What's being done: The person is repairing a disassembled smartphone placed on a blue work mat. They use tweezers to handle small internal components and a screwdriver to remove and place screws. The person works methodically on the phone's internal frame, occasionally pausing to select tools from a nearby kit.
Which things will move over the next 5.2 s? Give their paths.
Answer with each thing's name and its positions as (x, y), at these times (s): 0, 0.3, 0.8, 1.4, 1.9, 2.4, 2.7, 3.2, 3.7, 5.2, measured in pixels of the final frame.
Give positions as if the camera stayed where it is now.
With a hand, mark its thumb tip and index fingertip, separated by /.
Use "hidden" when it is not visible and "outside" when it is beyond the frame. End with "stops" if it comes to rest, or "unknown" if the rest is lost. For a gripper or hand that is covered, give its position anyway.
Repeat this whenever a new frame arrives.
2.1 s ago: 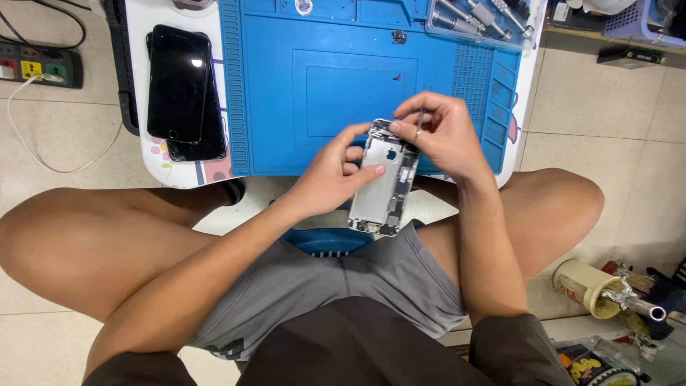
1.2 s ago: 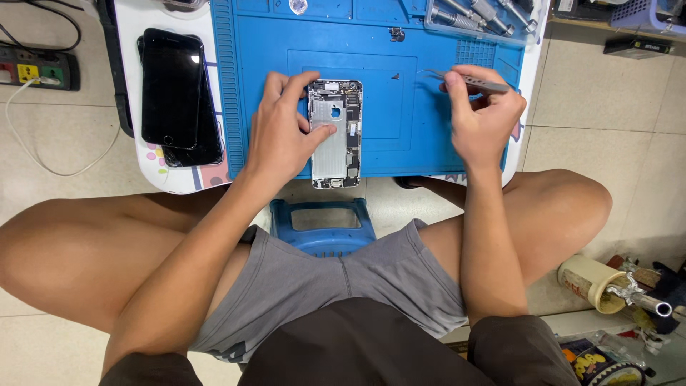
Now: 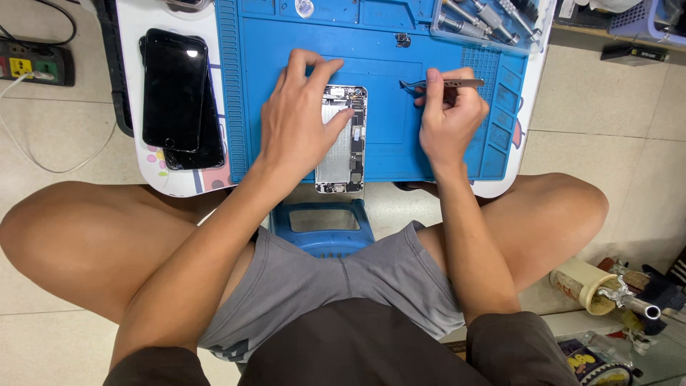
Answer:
opened smartphone frame: (341, 139) (345, 141) (353, 147) stops
curved metal tweezers: (444, 85) (452, 91) (447, 96) (443, 93) (439, 94) (445, 99) (467, 95) (453, 100) (444, 113) (422, 34)
tiny black bracket: (402, 84) (402, 84) (402, 84) (402, 84) (400, 83) (391, 107) (392, 101) (388, 93) (386, 101) (379, 37)
left hand: (350, 112)/(337, 64) (364, 109)/(361, 76) (372, 114)/(371, 84) (373, 117)/(371, 87) (372, 114)/(372, 86) (386, 106)/(395, 104) (390, 102)/(401, 100) (390, 100)/(398, 68) (383, 113)/(400, 81) (377, 82)/(368, 35)
right hand: (433, 71)/(431, 88) (448, 80)/(442, 86) (438, 83)/(432, 93) (432, 82)/(428, 91) (429, 83)/(425, 92) (437, 87)/(424, 102) (473, 79)/(448, 92) (434, 96)/(441, 90) (416, 107)/(420, 109) (409, 36)/(404, 32)

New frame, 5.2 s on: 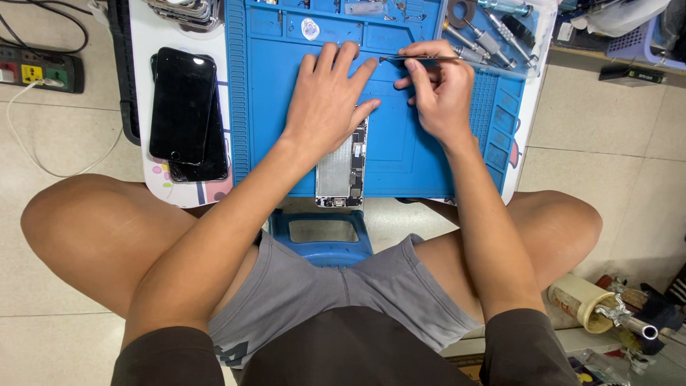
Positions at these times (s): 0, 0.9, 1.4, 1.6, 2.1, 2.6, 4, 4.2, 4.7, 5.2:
curved metal tweezers: (422, 58) (429, 61) (427, 68) (427, 67) (422, 97) (415, 104) (413, 128) (415, 127) (414, 126) (421, 70)
left hand: (378, 101)/(370, 57) (381, 99)/(374, 57) (381, 101)/(374, 57) (380, 101)/(374, 57) (373, 113)/(369, 62) (368, 119)/(365, 69) stops
right hand: (410, 60)/(406, 56) (417, 63)/(415, 59) (413, 68)/(409, 67) (413, 67)/(410, 65) (407, 97)/(404, 95) (401, 103)/(398, 101) (399, 125)/(396, 123) (401, 125)/(398, 122) (400, 123)/(398, 122) (410, 66)/(407, 62)

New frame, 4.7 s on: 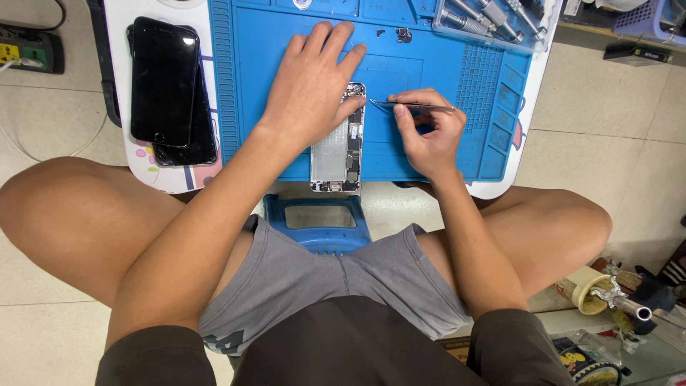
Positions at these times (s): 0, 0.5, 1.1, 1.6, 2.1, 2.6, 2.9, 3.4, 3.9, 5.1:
opened smartphone frame: (339, 140) (339, 140) (339, 140) (339, 140) (339, 140) (339, 140) (339, 140) (339, 137) (339, 138) (369, 126)
curved metal tweezers: (413, 105) (421, 42) (422, 24) (422, 22) (423, 22) (424, 23) (475, 49) (458, 131) (456, 110) (461, 106)
thick grey-grip screwdriver: (495, 14) (495, 14) (495, 14) (495, 14) (495, 14) (495, 14) (495, 14) (495, 14) (495, 14) (541, 2)
left hand: (364, 98)/(361, 44) (363, 99)/(359, 46) (364, 98)/(360, 43) (364, 98)/(359, 45) (363, 98)/(359, 45) (364, 98)/(359, 45) (362, 102)/(359, 44) (326, 119)/(324, 77) (333, 101)/(328, 80) (368, 78)/(368, 64)
right hand: (398, 102)/(396, 101) (410, 38)/(406, 33) (407, 28)/(404, 24) (405, 26)/(403, 23) (408, 26)/(406, 23) (411, 26)/(409, 20) (457, 45)/(455, 42) (453, 121)/(449, 113) (477, 98)/(461, 93) (560, 5)/(555, 1)

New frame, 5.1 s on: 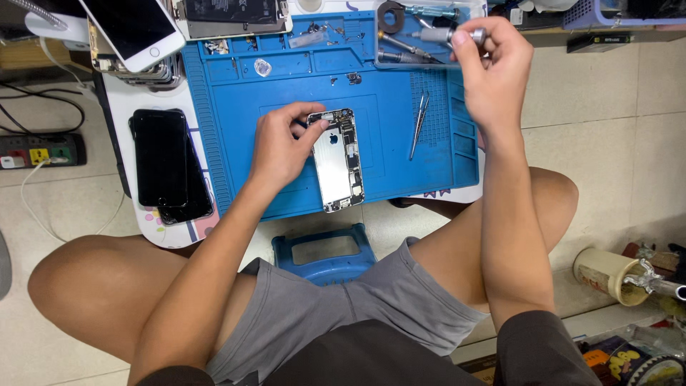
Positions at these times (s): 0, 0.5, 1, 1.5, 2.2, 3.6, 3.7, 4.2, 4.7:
thick grey-grip screwdriver: (443, 35) (393, 94) (386, 85) (379, 89) (361, 101) (417, 41) stops
slim silver screwdriver: (440, 41) (440, 41) (440, 41) (440, 41) (440, 41) hidden hidden (438, 32) (437, 25)
left hand: (326, 122)/(325, 109) (325, 128)/(315, 110) (333, 147)/(326, 117) (349, 157)/(333, 119) (350, 158)/(327, 121) (339, 161)/(329, 125) stops
right hand: (460, 34)/(456, 31) (377, 108)/(388, 92) (375, 99)/(390, 67) (366, 100)/(397, 62) (348, 112)/(377, 80) (416, 46)/(417, 33) (420, 42)/(418, 31) (458, 28)/(461, 29) (453, 32)/(456, 28)

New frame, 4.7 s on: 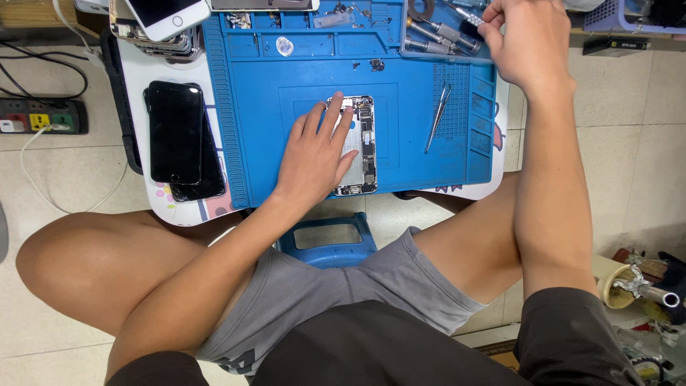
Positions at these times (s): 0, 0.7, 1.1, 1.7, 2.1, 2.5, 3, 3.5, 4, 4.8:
slim silver screwdriver: (469, 16) (464, 18) (454, 15) (462, 14) (474, 10) (444, 93) (413, 104) (402, 96) (480, 57) (455, 71)
left hand: (358, 151)/(350, 109) (357, 153)/(350, 110) (357, 152)/(349, 108) (357, 152)/(350, 108) (357, 152)/(350, 108) (357, 151)/(351, 113) (374, 138)/(383, 141) (372, 141)/(378, 157) (381, 153)/(384, 157) (369, 130)/(367, 154)
right hand: (484, 25)/(488, 21) (486, 8)/(488, 9) (466, 30)/(467, 18) (482, 20)/(479, 14) (484, 16)/(494, 7) (441, 84)/(448, 86) (416, 101)/(417, 86) (407, 90)/(440, 48) (494, 42)/(539, 15) (460, 56)/(496, 53)

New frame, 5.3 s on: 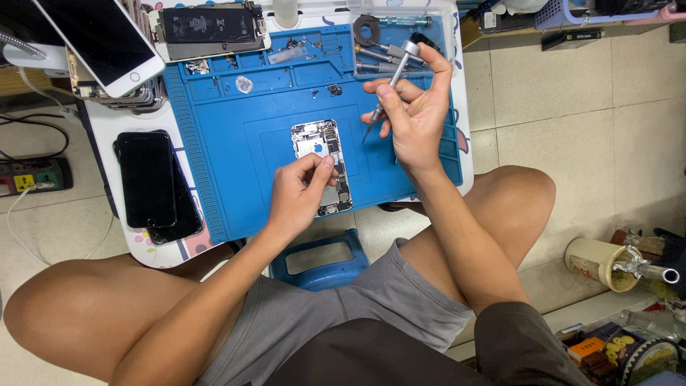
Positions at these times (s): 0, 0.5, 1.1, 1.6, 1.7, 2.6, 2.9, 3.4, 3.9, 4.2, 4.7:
slim silver screwdriver: (386, 96) (382, 99) (361, 97) (335, 109) (334, 110) (319, 120) (320, 120) (320, 120) (320, 121) (321, 119) (315, 121)
left hand: (331, 160)/(337, 179) (330, 164)/(333, 184) (315, 166)/(300, 138) (318, 165)/(306, 135) (318, 165)/(306, 135) (322, 167)/(310, 138) (330, 169)/(314, 138) stops
right hand: (381, 86)/(417, 52) (377, 87)/(414, 51) (353, 95)/(385, 64) (327, 114)/(347, 105) (326, 115)/(347, 105) (321, 111)/(336, 112) (328, 108)/(342, 110) (318, 118)/(330, 115) (319, 116)/(331, 114) (319, 119)/(332, 112) (330, 113)/(329, 107)

